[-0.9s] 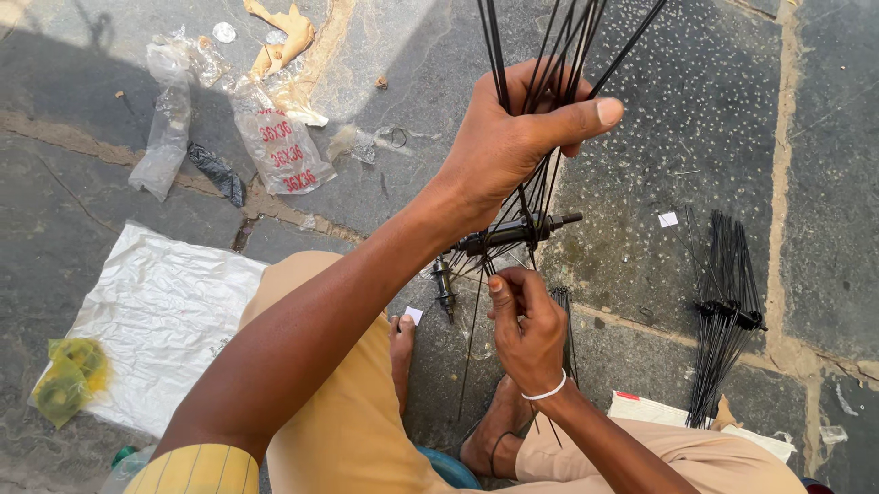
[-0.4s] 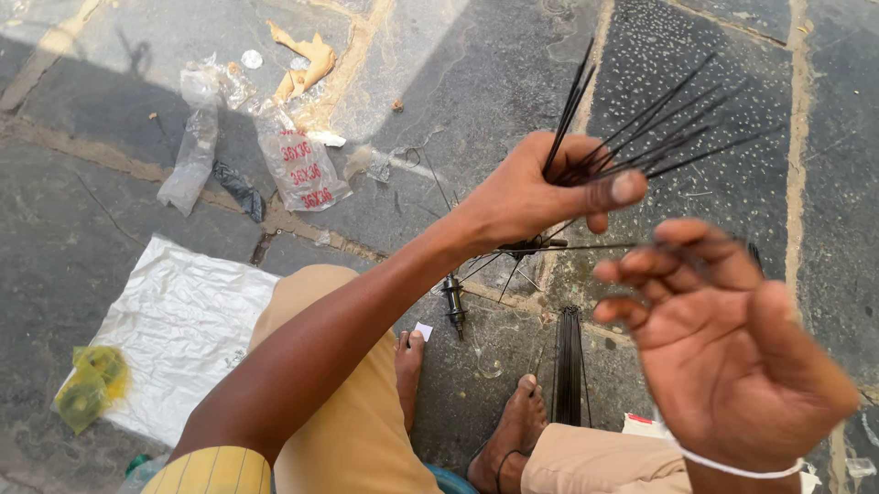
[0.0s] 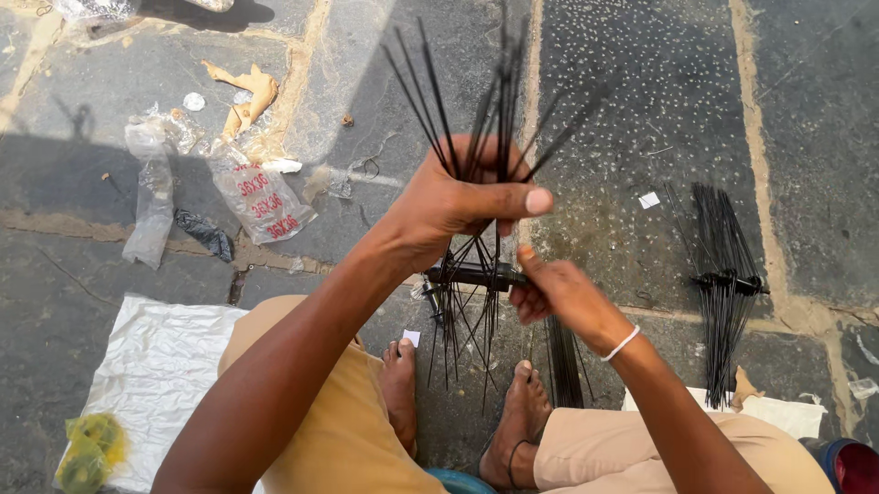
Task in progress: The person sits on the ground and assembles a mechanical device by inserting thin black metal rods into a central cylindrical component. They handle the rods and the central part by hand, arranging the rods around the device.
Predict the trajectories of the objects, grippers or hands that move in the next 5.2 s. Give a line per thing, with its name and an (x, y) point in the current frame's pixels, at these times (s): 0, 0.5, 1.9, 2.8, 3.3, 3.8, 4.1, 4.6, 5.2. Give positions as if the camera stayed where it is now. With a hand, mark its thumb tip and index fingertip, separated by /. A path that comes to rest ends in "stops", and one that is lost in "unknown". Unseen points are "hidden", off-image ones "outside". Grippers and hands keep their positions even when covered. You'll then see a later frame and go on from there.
black bicycle hub with spokes: (474, 276) (475, 258) (418, 233) (445, 252) (411, 266) (482, 276) (454, 246) (444, 308) (471, 239)
left hand: (533, 202)/(519, 192) (462, 126)/(447, 122) (492, 144)/(461, 180) (432, 86)/(432, 139) (519, 238)/(490, 210) (483, 139)/(469, 144) (419, 88)/(419, 117) (555, 301)/(541, 258) (403, 72)/(405, 54)
right hand: (528, 245)/(522, 291) (491, 266)/(478, 302) (458, 312)/(452, 291) (497, 275)/(507, 275) (639, 236)/(544, 240) (494, 308)/(511, 312) (469, 311)/(473, 293) (720, 168)/(630, 182) (552, 345)/(501, 353)

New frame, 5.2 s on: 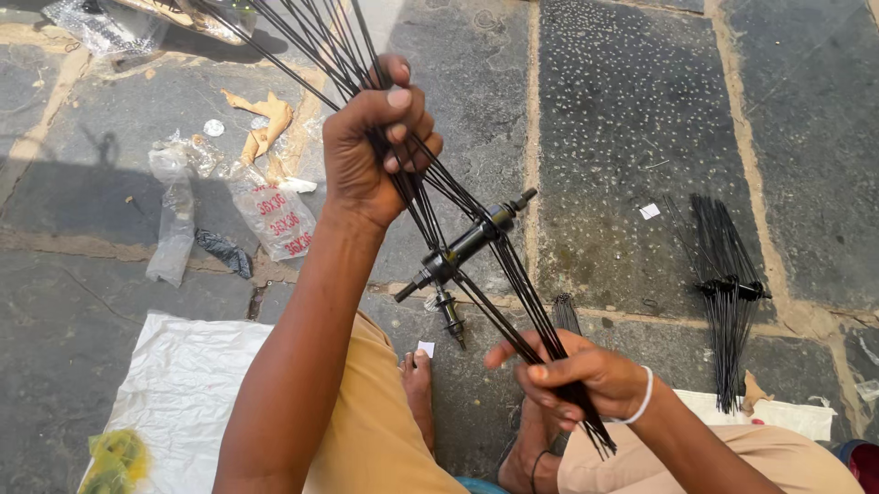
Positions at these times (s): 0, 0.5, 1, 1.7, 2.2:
black bicycle hub with spokes: (467, 246) (733, 178) (801, 187) (626, 209) (640, 345)
left hand: (401, 94)/(402, 77) (475, 223)/(475, 229) (397, 142)/(390, 139) (362, 378)/(357, 360) (400, 404)/(391, 392)
right hand: (546, 344)/(498, 354) outside outside (659, 279)/(688, 287) (654, 421)/(683, 439)

